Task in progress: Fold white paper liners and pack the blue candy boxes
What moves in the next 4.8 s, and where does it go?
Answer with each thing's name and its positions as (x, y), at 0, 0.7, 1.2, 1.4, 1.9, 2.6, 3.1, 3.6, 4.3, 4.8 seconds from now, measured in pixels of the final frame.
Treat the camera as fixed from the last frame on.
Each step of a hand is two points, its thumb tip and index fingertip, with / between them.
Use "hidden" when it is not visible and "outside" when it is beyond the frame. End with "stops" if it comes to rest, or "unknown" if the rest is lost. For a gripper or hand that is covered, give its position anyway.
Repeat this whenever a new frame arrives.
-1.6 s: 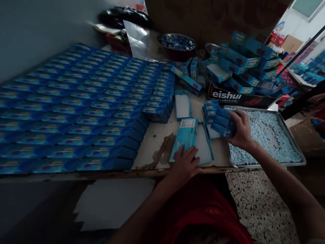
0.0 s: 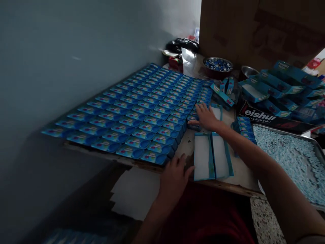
bunch of blue candy boxes: (195, 120) (197, 119) (221, 100) (222, 104) (218, 102) (217, 106) (216, 109) (220, 105) stops
bunch of blue candy boxes: hidden hidden (200, 107) (200, 107) (200, 107) (200, 107) (200, 107) (199, 107) (199, 108) (217, 122)
left hand: (193, 164)/(188, 157) (218, 158)/(219, 150) (218, 132)/(219, 131) (216, 132)/(219, 131) (215, 132)/(220, 130) (217, 132)/(220, 131) (218, 131)/(221, 130) (203, 152)/(207, 149) (205, 141)/(209, 136) (199, 143)/(205, 135)
right hand: (190, 122)/(197, 105) (195, 125)/(197, 102) (220, 109)/(223, 89) (222, 111)/(223, 92) (218, 111)/(218, 93) (222, 114)/(213, 98) (216, 116)/(215, 95) (196, 110)/(200, 95) (198, 113)/(196, 92) (218, 129)/(211, 114)

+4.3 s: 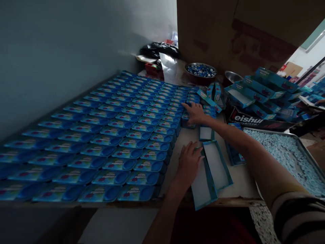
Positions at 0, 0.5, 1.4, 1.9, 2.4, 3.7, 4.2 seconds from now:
teal cardboard display tray: (202, 180) (202, 178) (193, 180) (187, 169) hidden (190, 179) (194, 164)
bunch of blue candy boxes: (188, 119) (209, 133) (208, 129) (208, 129) (208, 129) (208, 129) hidden
bunch of blue candy boxes: hidden (192, 103) (192, 103) (192, 102) (193, 97) (191, 157) (194, 145)
left hand: (200, 155)/(203, 148) (193, 157)/(198, 147) (185, 161)/(193, 145) (178, 177)/(186, 167) unknown
right hand: (188, 124)/(183, 102) (211, 140)/(202, 125) (195, 118)/(197, 98) (191, 110)/(187, 94) (192, 105)/(192, 84) (189, 170)/(180, 141) (160, 143)/(163, 128)

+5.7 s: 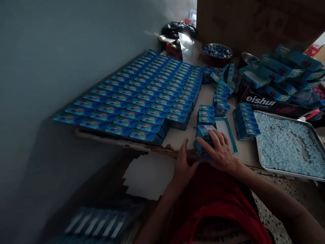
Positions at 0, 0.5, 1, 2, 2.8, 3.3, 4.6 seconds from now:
bunch of blue candy boxes: (178, 117) (178, 117) (178, 117) (176, 119) (225, 126) stops
left hand: (197, 158)/(185, 141) (206, 151)/(196, 133) (207, 150)/(196, 131) (214, 173)/(223, 164) (216, 161)/(228, 156) (217, 173)/(223, 165) (195, 183)/(204, 177)
right hand: (206, 153)/(197, 138) (204, 152)/(196, 132) (200, 156)/(196, 127) (175, 126)/(167, 101) (227, 134)/(223, 113) (205, 114)/(206, 95) (186, 105)/(186, 78)

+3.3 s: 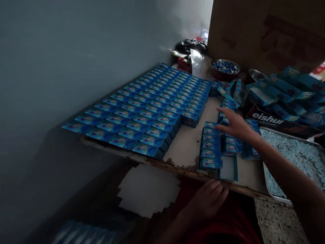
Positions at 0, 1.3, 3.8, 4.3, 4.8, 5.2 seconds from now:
teal cardboard display tray: (211, 148) (211, 148) (211, 148) (210, 147) (211, 146) (204, 139)
teal cardboard display tray: (227, 109) (227, 109) (229, 116) stops
bunch of blue candy boxes: (191, 117) (194, 116) (236, 167) (236, 167) hidden hidden
left hand: (220, 199)/(227, 190) (195, 207)/(205, 201) unknown
right hand: (210, 132)/(212, 112) (192, 122)/(194, 97) (241, 125)/(242, 117) (268, 154)/(269, 143) (257, 165)/(271, 155) (247, 173)/(252, 164)

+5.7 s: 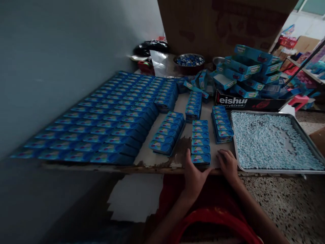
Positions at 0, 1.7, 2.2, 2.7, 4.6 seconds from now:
teal cardboard display tray: (201, 143) (193, 137) (193, 137) (193, 137) (188, 143)
teal cardboard display tray: (193, 106) (192, 107) (181, 108) (183, 112) (183, 113)
left hand: (210, 165)/(187, 151) (177, 147)/(167, 136) (186, 116)/(175, 109) (181, 120)/(178, 115) (195, 163)/(169, 146)
right hand: (219, 155)/(217, 152) (191, 98)/(195, 100) unknown

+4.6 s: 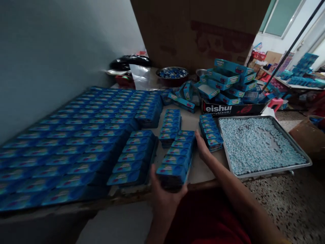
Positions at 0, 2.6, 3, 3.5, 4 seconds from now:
teal cardboard display tray: (177, 158) (187, 174) (187, 174) (187, 174) (182, 182)
teal cardboard display tray: (210, 132) (200, 127) (208, 131) stops
left hand: (187, 179)/(155, 164) (200, 116)/(197, 113) (213, 121)/(213, 115) (161, 185)/(148, 176) (163, 203)/(160, 183)
right hand: (192, 130)/(186, 132) (203, 141)/(206, 123) (204, 139)/(212, 129) (218, 175)/(215, 154) (212, 194)/(206, 164)

